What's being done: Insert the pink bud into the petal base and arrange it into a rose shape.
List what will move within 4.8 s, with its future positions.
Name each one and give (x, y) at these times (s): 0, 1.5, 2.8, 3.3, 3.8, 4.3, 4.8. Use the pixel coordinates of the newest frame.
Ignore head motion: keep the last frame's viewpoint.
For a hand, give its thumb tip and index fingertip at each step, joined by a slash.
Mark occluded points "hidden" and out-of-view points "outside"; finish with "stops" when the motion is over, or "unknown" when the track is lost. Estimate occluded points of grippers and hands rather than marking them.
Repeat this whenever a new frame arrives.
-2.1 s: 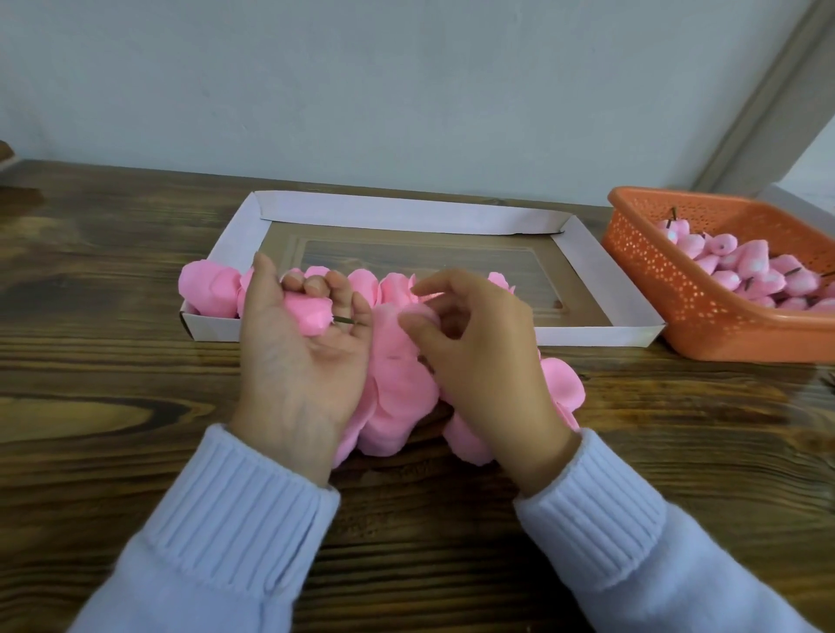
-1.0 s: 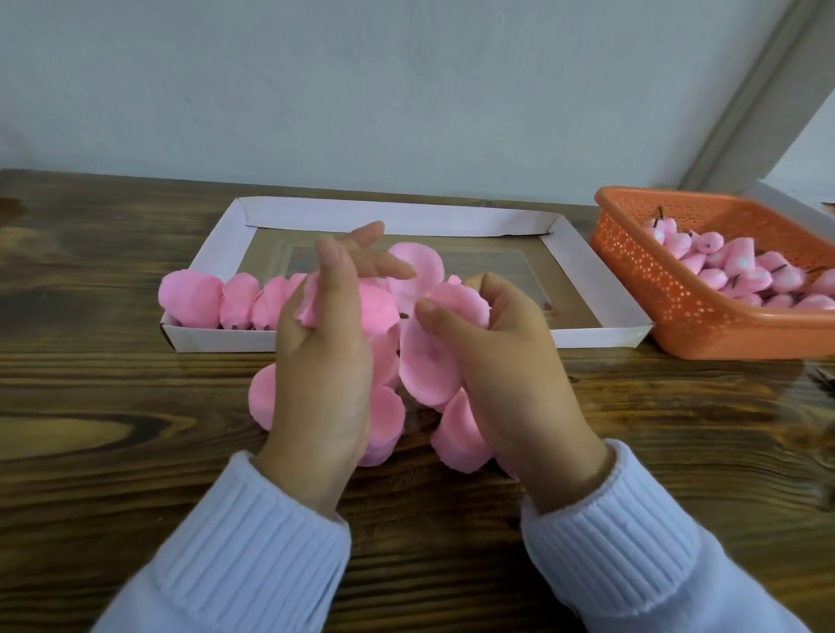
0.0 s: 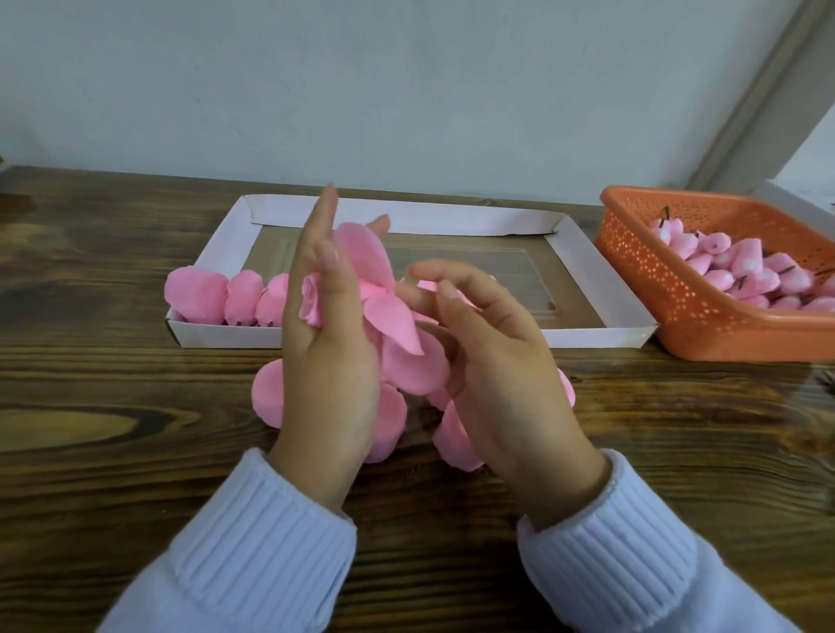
pink rose bud with wrapped petals: (317, 299) (408, 316) (413, 319) (366, 299) (376, 301) (372, 299) (360, 291)
pink five-petal base: (386, 311) (442, 381) (452, 359) (417, 338) (426, 330) (416, 352) (430, 339)
left hand: (329, 233)/(337, 168) (484, 319)/(512, 279) (471, 296)/(497, 310) (410, 260)/(431, 306) (440, 270)/(473, 286) (440, 277)/(462, 272) (402, 261)/(437, 265)
right hand: (434, 287)/(407, 281) (425, 314)/(377, 315) (445, 302)/(451, 293) (409, 326)/(422, 297) (410, 327)/(405, 293) (415, 330)/(402, 286) (447, 315)/(452, 311)

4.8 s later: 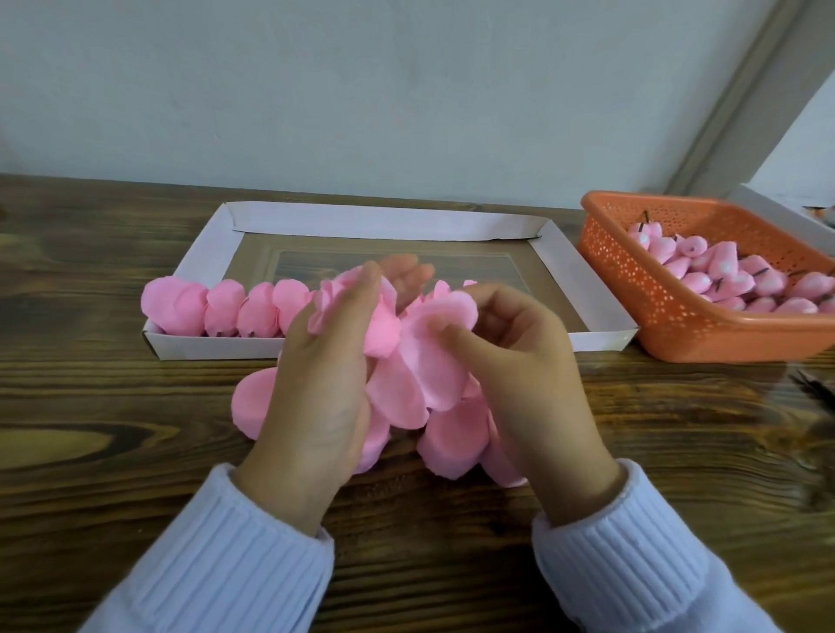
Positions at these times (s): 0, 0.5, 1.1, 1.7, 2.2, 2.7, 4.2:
pink rose bud with wrapped petals: (339, 303) (391, 323) (324, 305) (361, 316) (335, 298) (398, 296) (309, 303)
pink five-petal base: (411, 348) (439, 349) (391, 344) (424, 335) (392, 336) (411, 320) (367, 337)
left hand: (380, 272)/(416, 275) (450, 296)/(477, 306) (382, 275)/(386, 306) (423, 286)/(427, 295) (361, 258)/(413, 288) (467, 322)/(459, 285) (350, 268)/(365, 303)
right hand: (429, 324)/(434, 319) (436, 309)/(443, 315) (414, 328)/(413, 323) (433, 313)/(442, 337) (405, 354)/(409, 303) (396, 334)/(407, 295) (398, 358)/(401, 328)

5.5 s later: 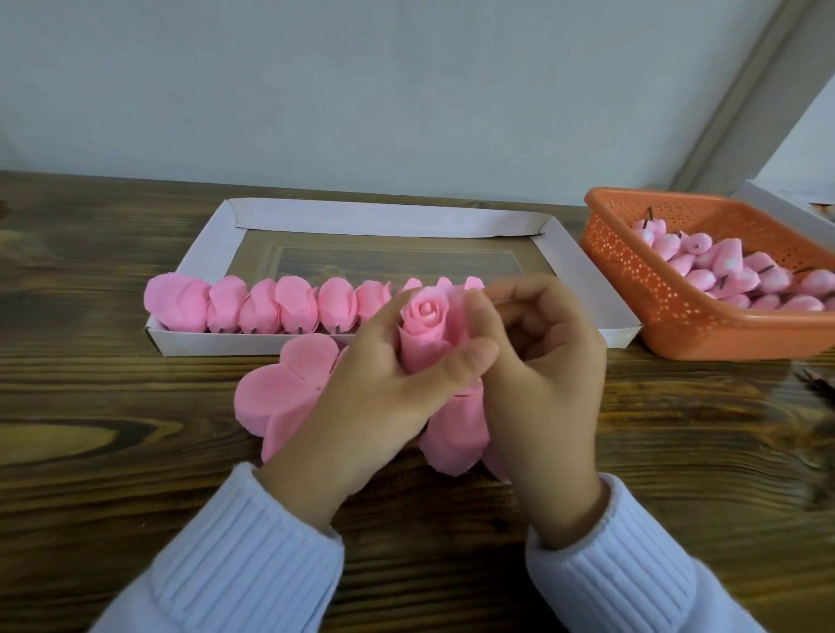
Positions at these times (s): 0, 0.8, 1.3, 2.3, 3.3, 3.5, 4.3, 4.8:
pink rose bud with wrapped petals: (425, 321) (372, 305) (354, 302) hidden (363, 327) hidden hidden hidden
pink five-petal base: (437, 345) (406, 302) (370, 302) hidden (370, 332) hidden hidden hidden
left hand: (491, 348)/(488, 306) (442, 329)/(437, 299) (427, 287)/(414, 283) (482, 311)/(454, 316) (473, 293)/(473, 313) (473, 288)/(450, 307) (482, 322)/(460, 354) (454, 308)/(438, 332)
right hand: (463, 291)/(474, 302) (435, 327)/(405, 336) (400, 341)/(400, 366) (403, 342)/(364, 313) (402, 322)/(362, 337) (408, 340)/(357, 300) (406, 327)/(348, 309) (442, 315)/(399, 287)

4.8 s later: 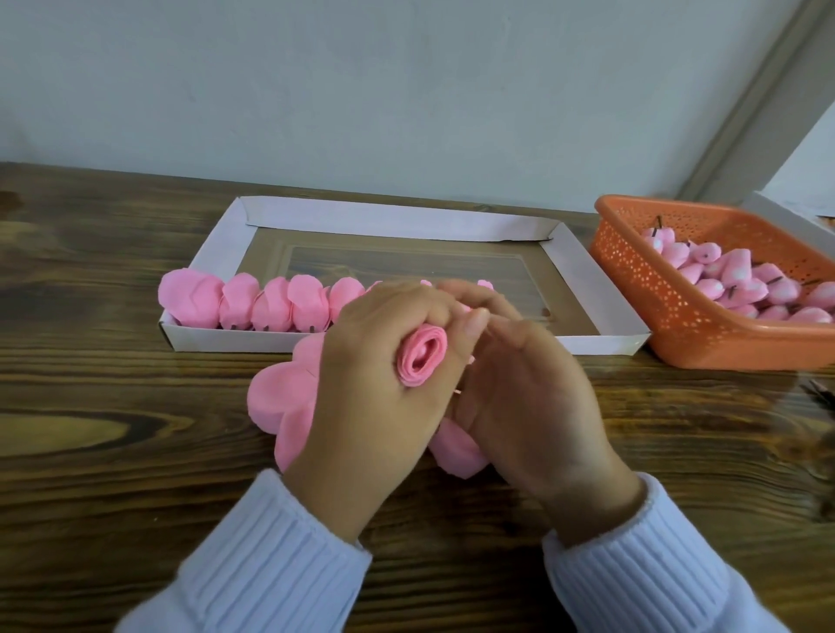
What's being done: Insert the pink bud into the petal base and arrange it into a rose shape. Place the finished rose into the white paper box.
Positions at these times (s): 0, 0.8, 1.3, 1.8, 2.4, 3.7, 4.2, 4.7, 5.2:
pink rose bud with wrapped petals: hidden hidden hidden hidden (552, 286) (524, 311) stops
pink five-petal base: hidden hidden hidden hidden (552, 289) (523, 314) stops
left hand: (475, 310)/(456, 335) (479, 328)/(491, 320) (424, 275)/(451, 237) (438, 273)/(449, 251) (331, 266)/(386, 260) (385, 278)/(420, 287) (432, 338)/(445, 319) (450, 367)/(464, 342) (459, 368)/(472, 328)
right hand: (462, 318)/(417, 288) (418, 348)/(407, 302) (400, 361)/(402, 307) (406, 375)/(401, 358) (552, 283)/(561, 299) (662, 202)/(662, 204) (718, 308)/(706, 311) (792, 295)/(802, 296) (646, 233)/(627, 248)

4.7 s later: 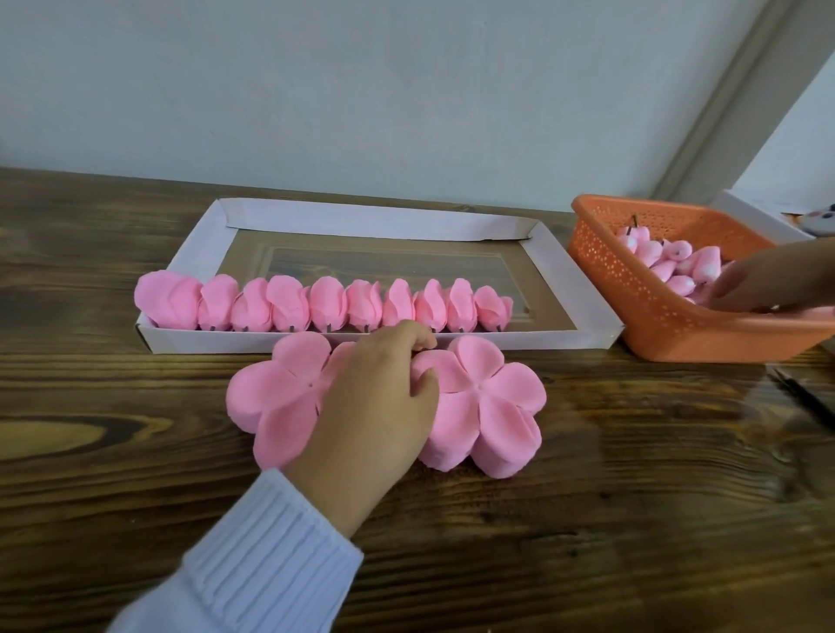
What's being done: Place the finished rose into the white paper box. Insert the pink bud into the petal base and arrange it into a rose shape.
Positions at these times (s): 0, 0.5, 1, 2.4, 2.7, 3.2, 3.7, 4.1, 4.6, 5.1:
pink foam bud with stem: hidden (605, 250) (529, 303) (488, 326) (490, 321) (479, 332) (489, 326) (508, 316) (473, 339) (440, 365)
pink five-petal base: (476, 386) (476, 386) (475, 387) (441, 362) (437, 362) (446, 358) (470, 360) (479, 348) (483, 372) (473, 374)
left hand: (428, 363)/(442, 338) (437, 364)/(450, 324) (436, 377)/(450, 351) (414, 319)/(415, 330) (407, 316)/(414, 321) (410, 320)/(420, 325) (457, 370)/(455, 302) (458, 334)/(452, 356) (468, 395)/(504, 344) (491, 374)/(480, 368)
right hand: (756, 288)/(765, 289) (612, 229)/(595, 244) (539, 288)/(506, 309) (474, 334)/(483, 316) (484, 329)/(486, 311) (466, 341)/(472, 321) (471, 334)/(483, 310) (490, 320)/(509, 301) (446, 356)/(471, 321) (478, 338)/(460, 332)

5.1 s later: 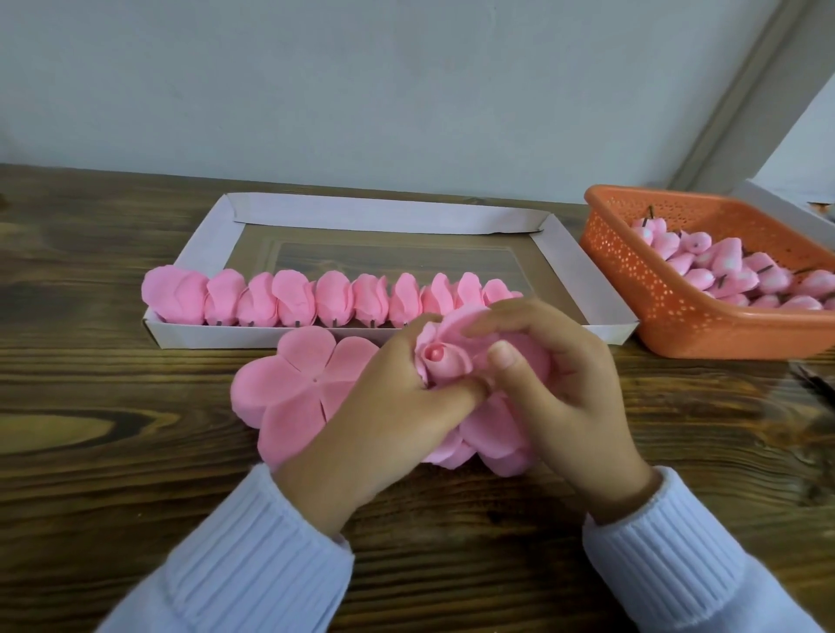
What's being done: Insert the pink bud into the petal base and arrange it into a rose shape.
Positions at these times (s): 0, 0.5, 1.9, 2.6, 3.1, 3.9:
pink foam bud with stem: (445, 360) (407, 339) (388, 318) (417, 337) (416, 333) (365, 316)
pink five-petal base: (479, 371) (456, 369) (442, 348) (473, 355) (465, 362) (425, 342)
left hand: (497, 370)/(486, 364) (468, 322)/(479, 328) (432, 289)/(477, 298) (491, 347)/(506, 313) (480, 327)/(487, 316) (424, 294)/(444, 320)
right hand: (484, 333)/(465, 327) (481, 335)/(481, 320) (452, 351)/(446, 332) (451, 349)/(422, 312) (471, 328)/(471, 332) (459, 348)/(458, 346)

